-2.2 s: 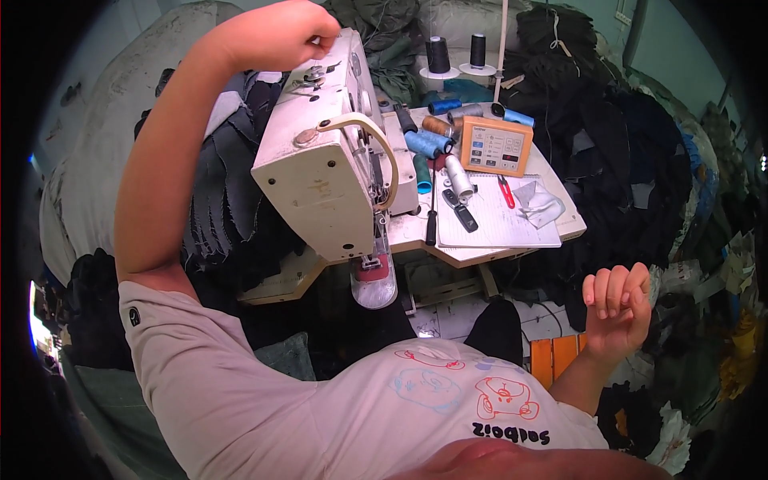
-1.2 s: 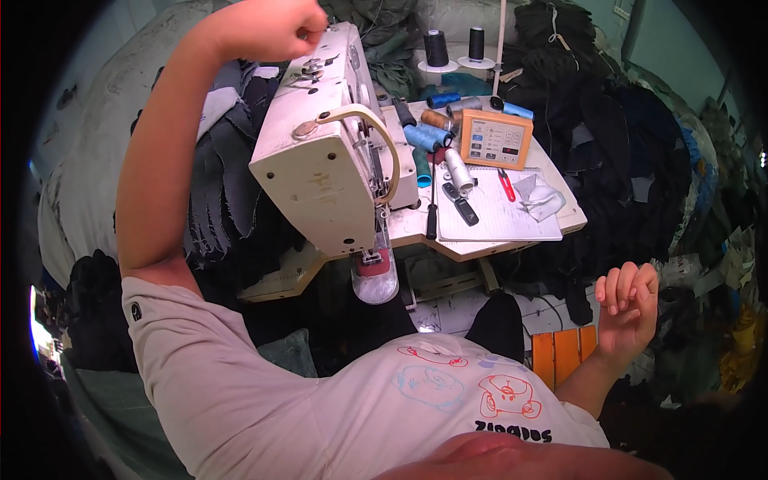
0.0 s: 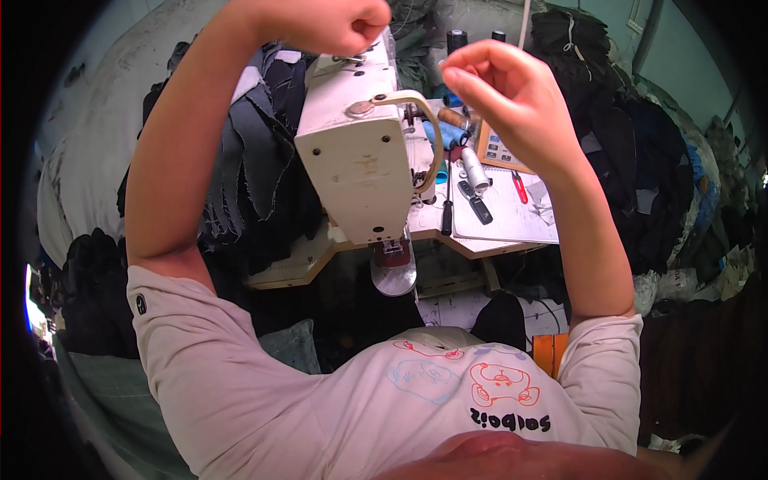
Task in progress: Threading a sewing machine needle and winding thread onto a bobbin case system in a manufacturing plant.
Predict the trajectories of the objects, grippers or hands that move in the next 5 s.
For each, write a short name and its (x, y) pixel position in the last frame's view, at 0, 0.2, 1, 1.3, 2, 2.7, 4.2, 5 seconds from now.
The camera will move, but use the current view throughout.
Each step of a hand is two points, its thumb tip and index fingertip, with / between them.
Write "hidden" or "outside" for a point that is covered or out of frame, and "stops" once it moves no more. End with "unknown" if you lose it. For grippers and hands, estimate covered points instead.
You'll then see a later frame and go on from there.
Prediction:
left hand: (357, 46)/(360, 45) (354, 38)/(355, 36) (335, 44)/(335, 43) (372, 37)/(371, 38) (353, 37)/(360, 39) (356, 35)/(360, 36) (317, 241)/(321, 237) (389, 250)/(376, 238)
right hand: (451, 81)/(448, 74) (412, 55)/(415, 53) (447, 30)/(446, 33) (444, 26)/(443, 29) (404, 37)/(402, 41) (371, 54)/(383, 64) (448, 184)/(445, 177) (455, 249)/(452, 243)

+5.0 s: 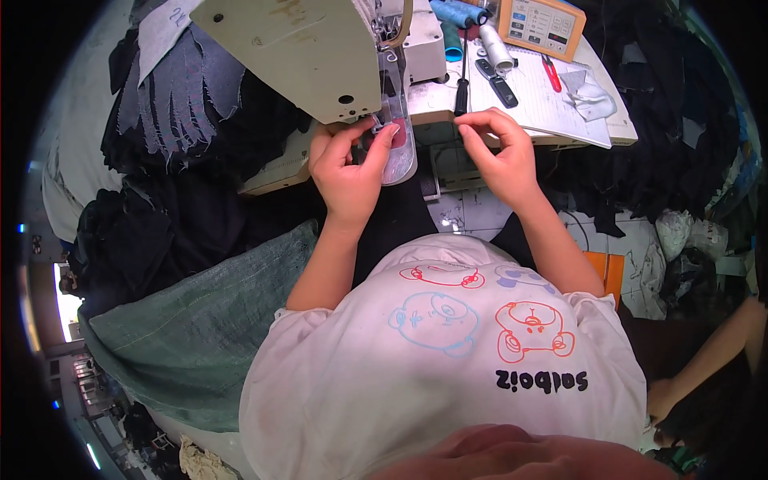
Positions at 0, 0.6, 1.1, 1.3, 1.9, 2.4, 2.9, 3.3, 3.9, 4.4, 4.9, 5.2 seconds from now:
sewing thread: (418, 124) (396, 127) (368, 225) (368, 255) (397, 208) (386, 202) (371, 193) (378, 119) (397, 129) (395, 184) (389, 73) outside
left hand: (384, 134)/(367, 120) (390, 153)/(391, 148) (356, 321)/(358, 319) (334, 313)/(333, 310) (398, 267)/(402, 262) (355, 344)/(353, 340) (352, 158)/(368, 139) (370, 146)/(378, 133) (394, 151)/(397, 147) (383, 210)/(392, 216) (324, 195)/(314, 200) (272, 186)/(276, 197)
right hand: (468, 132)/(464, 125) (405, 121)/(394, 124) (378, 136)/(369, 144) (385, 207)/(384, 215) (435, 241)/(423, 228) (362, 190)/(347, 199) (395, 239)/(387, 236) (472, 11)/(462, 10) outside outside outside outside

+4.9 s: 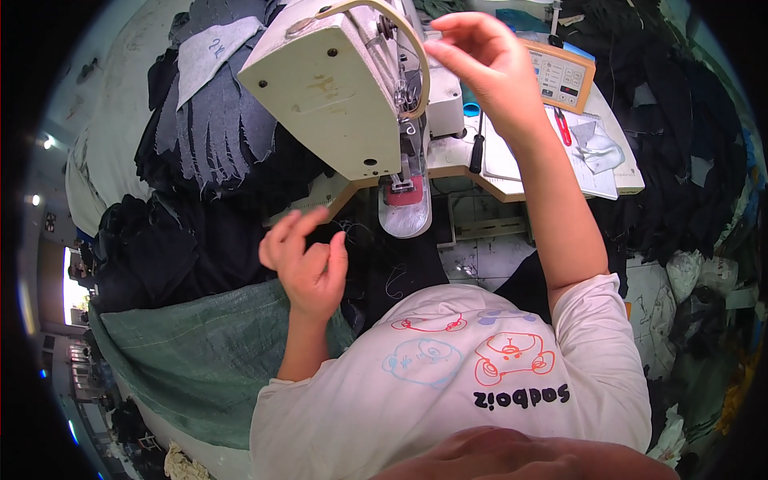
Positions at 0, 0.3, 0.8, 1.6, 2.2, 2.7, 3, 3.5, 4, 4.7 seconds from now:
sewing thread: (408, 143) (404, 57) (366, 38) (412, 9) (431, 36) (406, 14) (398, 60) (380, 92) (297, 131) (309, 149)
left hand: (346, 241)/(336, 244) (299, 229)/(302, 239) (303, 234)/(307, 239) (394, 31)/(416, 21) (420, 20)/(444, 19) (408, 12)/(430, 3) (398, 43)/(427, 40) (400, 71)/(437, 66) (315, 225)/(354, 216) (278, 254)/(289, 246)
right hand: (438, 48)/(440, 34) (438, 63)/(445, 38) (414, 52)/(397, 40) (437, 10)/outside (413, 68)/(408, 67) (396, 71)/(390, 70) (397, 94)/(396, 94) (403, 120)/(404, 121) (393, 104)/(389, 109) (409, 98)/(402, 109)

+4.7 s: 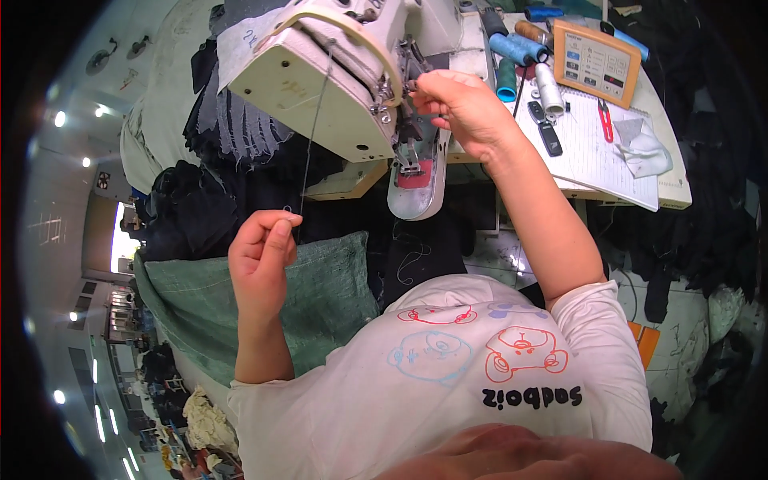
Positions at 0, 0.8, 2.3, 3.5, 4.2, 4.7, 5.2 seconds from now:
sewing thread: (313, 134) (323, 183) (357, 211) (326, 155) (443, 133) (419, 130) (412, 113)
left hand: (282, 223)/(293, 218) (304, 227)/(313, 227) (324, 305)/(322, 298) (255, 398)/(255, 383) (407, 287)/(399, 285) (404, 298)/(395, 297) (401, 299)/(393, 298)
right hand: (417, 83)/(413, 93) (429, 82)/(420, 94) (428, 47)/(418, 55) (444, 55)/(438, 62) (430, 121)/(428, 129) (406, 133)/(406, 142) (405, 119)/(405, 126)

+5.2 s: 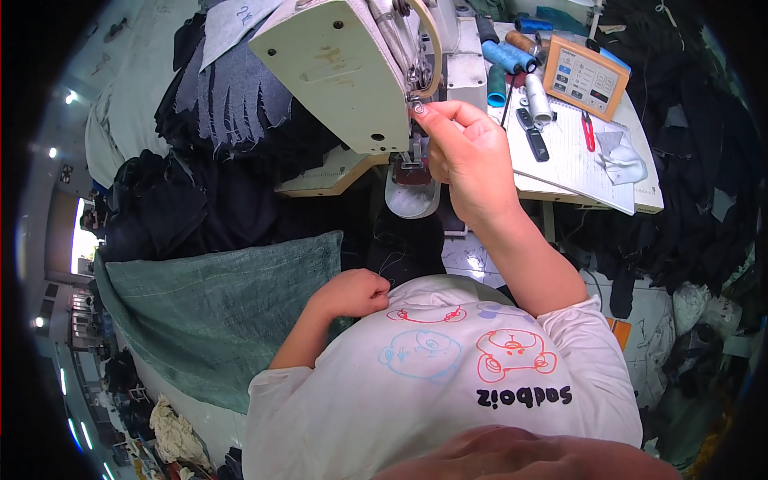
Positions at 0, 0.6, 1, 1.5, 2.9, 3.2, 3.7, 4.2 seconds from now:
sewing thread: (413, 109) (411, 126) (433, 111) (415, 195) hidden hidden hidden hidden
hinged bobbin compartment cover: hidden hidden hidden hidden (437, 201) (421, 219) (432, 213) (439, 204)
left hand: (383, 300)/(374, 300) (374, 302)/(366, 301) (366, 295)/(362, 295) (169, 267)/(158, 274) (370, 223)/(380, 232) (368, 217)/(377, 219) (410, 211)/(410, 201) (408, 200)/(403, 190)
right hand: (423, 113)/(418, 120) (426, 130)/(423, 138) (444, 118)/(440, 124) (424, 201)/(419, 200) (462, 165)/(437, 189) (452, 161)/(418, 159) (456, 187)/(440, 190) (477, 213)/(470, 207)

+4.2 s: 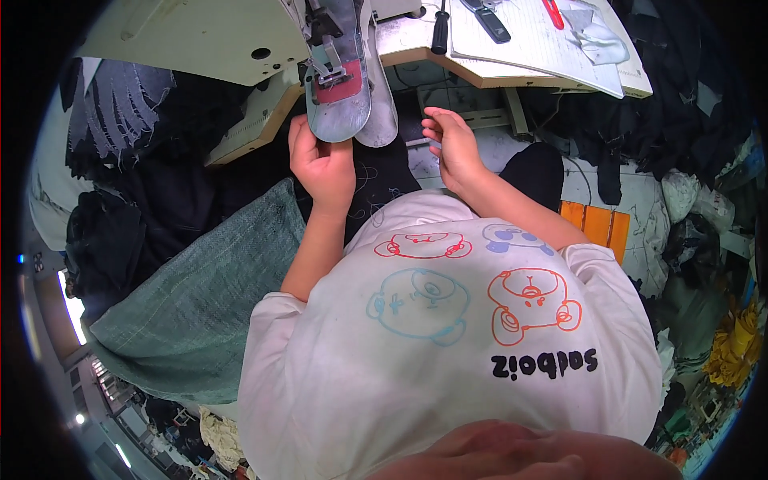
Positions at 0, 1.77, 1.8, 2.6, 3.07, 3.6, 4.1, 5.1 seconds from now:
metal bobbin case with bobbin: hidden (400, 155) (400, 154) (407, 167) (425, 154) (446, 169) (459, 168) (604, 135)
left hand: (346, 122)/(337, 112) (401, 170)/(398, 138) (400, 171)/(399, 138) (399, 180)/(407, 150) (376, 179)/(355, 133) (410, 185)/(411, 186) (381, 192)/(392, 202) (161, 194)/(157, 194)
right hand: (436, 115)/(426, 111) (420, 152)/(400, 145) (421, 153)/(401, 145) (415, 179)/(414, 156) (426, 173)/(417, 146) (446, 186)/(438, 159) (456, 178)/(456, 154) (588, 134)/(588, 120)

